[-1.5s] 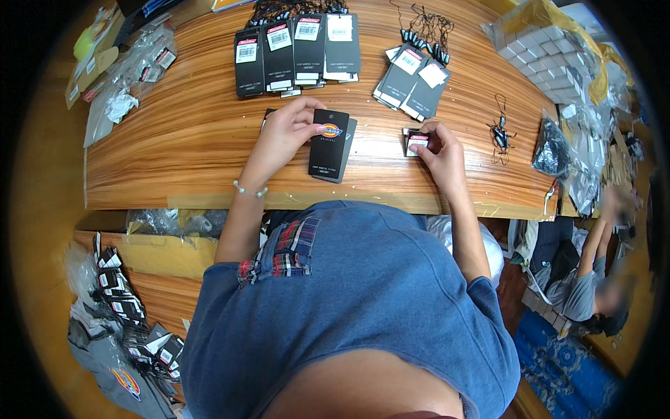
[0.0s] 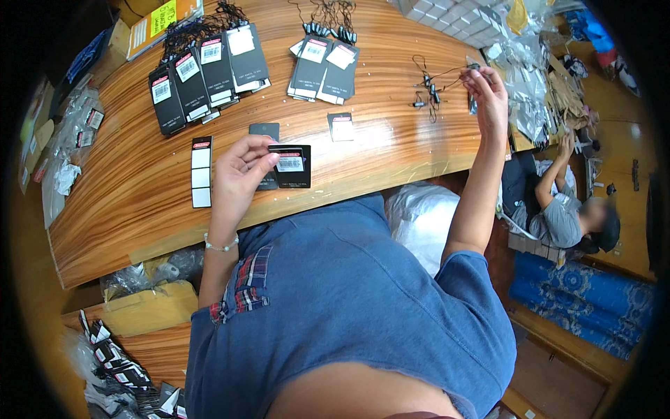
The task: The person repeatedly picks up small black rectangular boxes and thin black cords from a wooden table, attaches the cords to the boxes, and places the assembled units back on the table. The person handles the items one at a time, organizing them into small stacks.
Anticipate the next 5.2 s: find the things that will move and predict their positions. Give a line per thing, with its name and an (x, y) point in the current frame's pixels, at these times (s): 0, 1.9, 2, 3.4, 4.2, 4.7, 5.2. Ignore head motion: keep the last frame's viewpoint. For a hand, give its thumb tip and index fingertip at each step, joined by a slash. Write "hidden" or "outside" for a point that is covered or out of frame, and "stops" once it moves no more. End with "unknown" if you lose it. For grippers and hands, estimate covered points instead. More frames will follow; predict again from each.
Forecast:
black Dickies hang tag: (292, 170) (303, 182) (303, 181) (306, 124) (269, 105) (279, 163) (305, 185)
small barcode tag: (288, 160) (310, 176) (310, 175) (307, 129) (290, 145) (282, 153) hidden
black cord with plastic seal: (461, 75) (346, 114) (346, 112) (304, 167) (310, 185) (297, 121) (320, 159)
left hand: (276, 156)/(274, 144) (314, 164)/(319, 154) (315, 163)/(319, 154) (301, 132)/(299, 119) (307, 147)/(315, 139) (275, 144)/(274, 123) (202, 158)/(195, 132)
right hand: (472, 72)/(472, 70) (364, 96)/(359, 90) (367, 93)/(363, 85) (322, 128)/(330, 123) (328, 119)/(318, 118) (347, 84)/(343, 69) (340, 136)/(336, 125)

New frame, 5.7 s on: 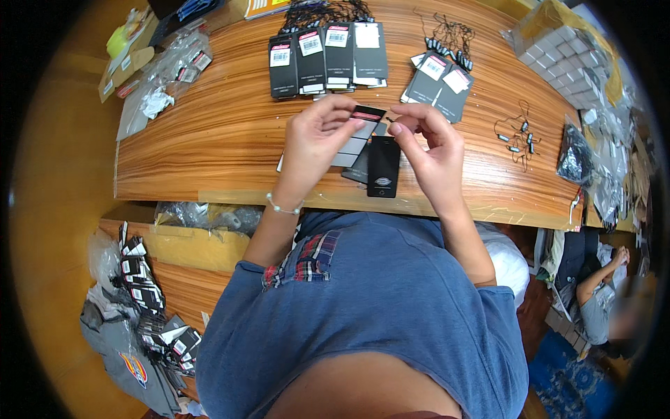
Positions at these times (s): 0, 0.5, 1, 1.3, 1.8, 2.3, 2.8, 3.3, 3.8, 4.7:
black Dickies hang tag: (383, 167) (390, 177) (388, 172) (379, 181) (415, 175) (383, 148) (386, 151) (392, 153) (396, 187) (387, 157)
small barcode tag: hidden hidden hidden hidden hidden (392, 142) (389, 154) (394, 154) (395, 185) (390, 158)
black cord with plastic seal: (389, 120) (404, 127) (409, 117) (417, 118) (434, 119) (432, 115) (400, 135) (396, 137) (397, 153) (396, 136)
narrow white-paneled label tag: (354, 137) (383, 131) (364, 116) (372, 121) (425, 179) (376, 158) (396, 154) (397, 176) (397, 196) hidden
left hand: (359, 125)/(355, 104) (392, 138)/(393, 124) (395, 135)/(404, 124) (400, 150)/(410, 143) (407, 153)/(399, 134) (380, 125)/(379, 118) (390, 138)/(383, 123) (392, 148)/(388, 132) (388, 158)/(392, 144) (391, 143)/(393, 131)
right hand: (397, 128)/(396, 113) (407, 131)/(412, 114) (419, 123)/(411, 107) (430, 117)/(422, 119) (474, 104)/(463, 103) (503, 110)/(492, 106) (442, 127)/(435, 119) (412, 142)/(421, 126) (407, 156)/(416, 140) (406, 136)/(419, 125)

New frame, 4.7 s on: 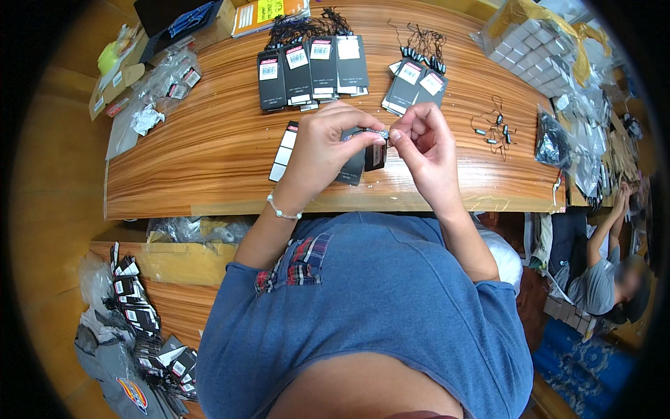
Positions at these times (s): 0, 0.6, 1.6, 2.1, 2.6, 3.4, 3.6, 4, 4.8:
black Dickies hang tag: (375, 155) (358, 165) (399, 100) (399, 93) (404, 86) stops
small barcode tag: (378, 154) (366, 155) (405, 80) (408, 72) stops
black cord with plastic seal: (382, 134) (391, 132) (444, 55) (418, 48) (420, 56) hidden hidden hidden hidden
black Dickies hang tag: (351, 163) (351, 163) (351, 163) (351, 163) (351, 163) (350, 153) (346, 147) (390, 161) (424, 174)
small barcode tag: hidden hidden (427, 143) (427, 143) (427, 143) (427, 147) (424, 146) (398, 143) (432, 151)
left hand: (378, 139)/(379, 129) (385, 130)/(388, 119) (409, 78)/(413, 65) (408, 73)/(406, 49) (354, 149)/(351, 116) (349, 142)/(342, 119) (345, 131)/(345, 117) (382, 146)/(383, 127) (423, 153)/(433, 136)
right hand: (391, 132)/(402, 121) (397, 127)/(387, 124) (463, 36)/(450, 44) (430, 15)/(423, 19) (444, 50)/(444, 42) (426, 146)/(431, 135) (420, 148)/(425, 138) (429, 137)/(436, 123) (482, 135)/(483, 127)

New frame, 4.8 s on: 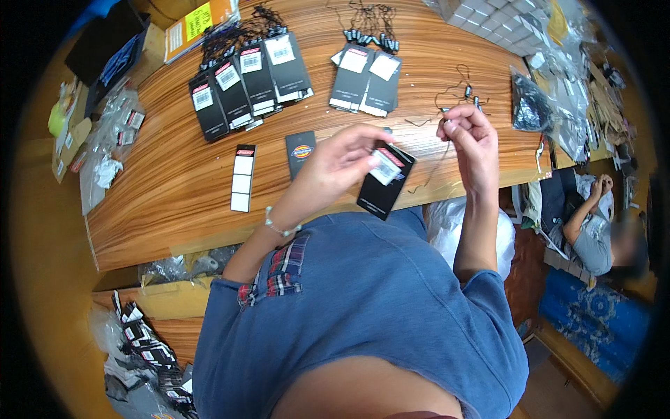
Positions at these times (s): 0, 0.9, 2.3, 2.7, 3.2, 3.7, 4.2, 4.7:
black Dickies hang tag: (384, 181) (359, 199) (309, 146) (317, 135) (303, 126) (300, 134) (312, 171) (335, 185)
small barcode tag: (385, 166) (360, 188) (306, 139) (313, 139) (311, 147) (308, 156) (305, 168) hidden
black cord with plastic seal: (445, 131) (388, 140) (328, 180) (329, 181) (333, 163) (346, 128) (310, 150) (345, 153)
left hand: (378, 161)/(388, 139) (357, 182)/(368, 166) (307, 141)/(299, 121) (319, 146)/(317, 124) (317, 147)/(327, 128) (320, 153)/(337, 141) (302, 151)/(296, 116) (241, 165)/(235, 142)
right hand: (447, 124)/(447, 115) (442, 87)/(434, 76) (330, 132)/(335, 122) (336, 130)/(342, 121) (340, 128)/(335, 113) (364, 98)/(358, 101) (392, 98)/(387, 75) (393, 119)/(388, 103)

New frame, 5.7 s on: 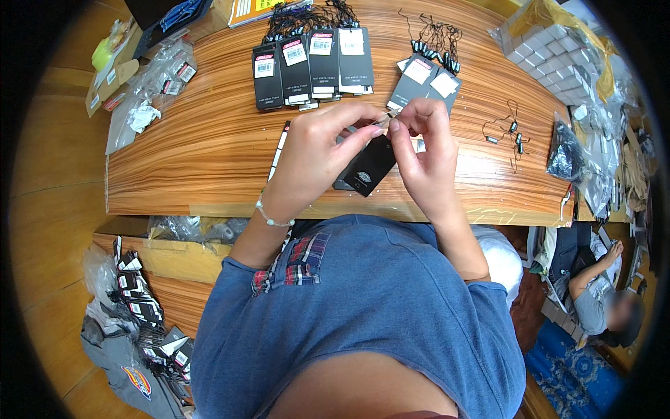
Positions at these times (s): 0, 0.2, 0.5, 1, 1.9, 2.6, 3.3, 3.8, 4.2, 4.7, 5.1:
black Dickies hang tag: (368, 166) (368, 165) (369, 168) (362, 171) (374, 160) (375, 146) (382, 155) (357, 173) (376, 179) (400, 168) (428, 121)
small barcode tag: hidden hidden hidden hidden hidden (387, 139) (385, 155) (371, 160) (388, 157) (406, 147) (432, 103)
black cord with plastic seal: (389, 120) (391, 122) hidden hidden (393, 113) (391, 126) (388, 135) (390, 145) (429, 116) (454, 123) (485, 81)
narrow white-paneled label tag: (372, 124) (379, 124) (387, 116) (340, 108) (390, 155) hidden hidden hidden (367, 203) (371, 191) (403, 139)
left hand: (377, 131)/(377, 116) (378, 130)/(381, 116) (376, 132)/(383, 119) (376, 133)/(385, 125) (401, 156)/(382, 121) (386, 139)/(378, 122) (382, 139)/(382, 125) (383, 146)/(386, 135) (380, 118)/(380, 102) (412, 151)/(412, 113) (441, 108)/(444, 89)
right hand: (396, 123)/(405, 111) (398, 122)/(408, 111) (394, 119)/(402, 102) (401, 114)/(394, 116) (437, 94)/(425, 93) (444, 107)/(443, 91) (402, 137)/(410, 125) (396, 144)/(396, 129) (419, 120)/(411, 126) (468, 107)/(460, 114) (536, 71)/(526, 70)

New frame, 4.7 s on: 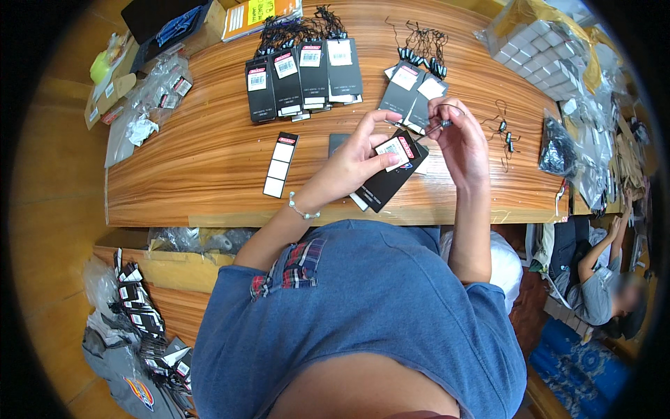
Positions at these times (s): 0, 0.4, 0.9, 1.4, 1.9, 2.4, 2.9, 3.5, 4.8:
black Dickies hang tag: (390, 173) (416, 125) (424, 106) stops
small barcode tag: (395, 152) (420, 108) (428, 88) stops
black cord with plastic seal: (440, 126) (469, 83) (446, 59) (436, 62) (439, 65) (439, 65) (439, 65) hidden hidden
narrow white-paneled label tag: (363, 197) (392, 145) (405, 120) stops
black Dickies hang tag: (338, 147) (338, 147) (338, 147) (338, 147) (338, 147) (342, 175) (334, 168) (388, 171) (406, 202)
small barcode tag: (417, 159) (417, 159) (417, 159) (417, 159) (417, 159) (415, 166) (407, 173) (381, 156) (410, 197)
black cord with plastic seal: hidden hidden hidden hidden hidden (481, 139) (481, 139) (483, 140) (440, 164)
left hand: (401, 155)/(400, 119) (428, 112)/(431, 93) (431, 93)/(428, 65) (342, 149)/(335, 120) (338, 166)/(330, 132) (340, 173)/(336, 142) (337, 161)/(333, 137) (371, 155)/(374, 140) (405, 190)/(411, 190)
right hand: (453, 109)/(446, 116) (519, 69)/(510, 69) (461, 23)/(452, 26) (429, 29)/(432, 34) (446, 58)/(444, 57) (418, 170)/(425, 155) (410, 170)/(416, 161) (479, 140)/(484, 134) (510, 144)/(501, 134)

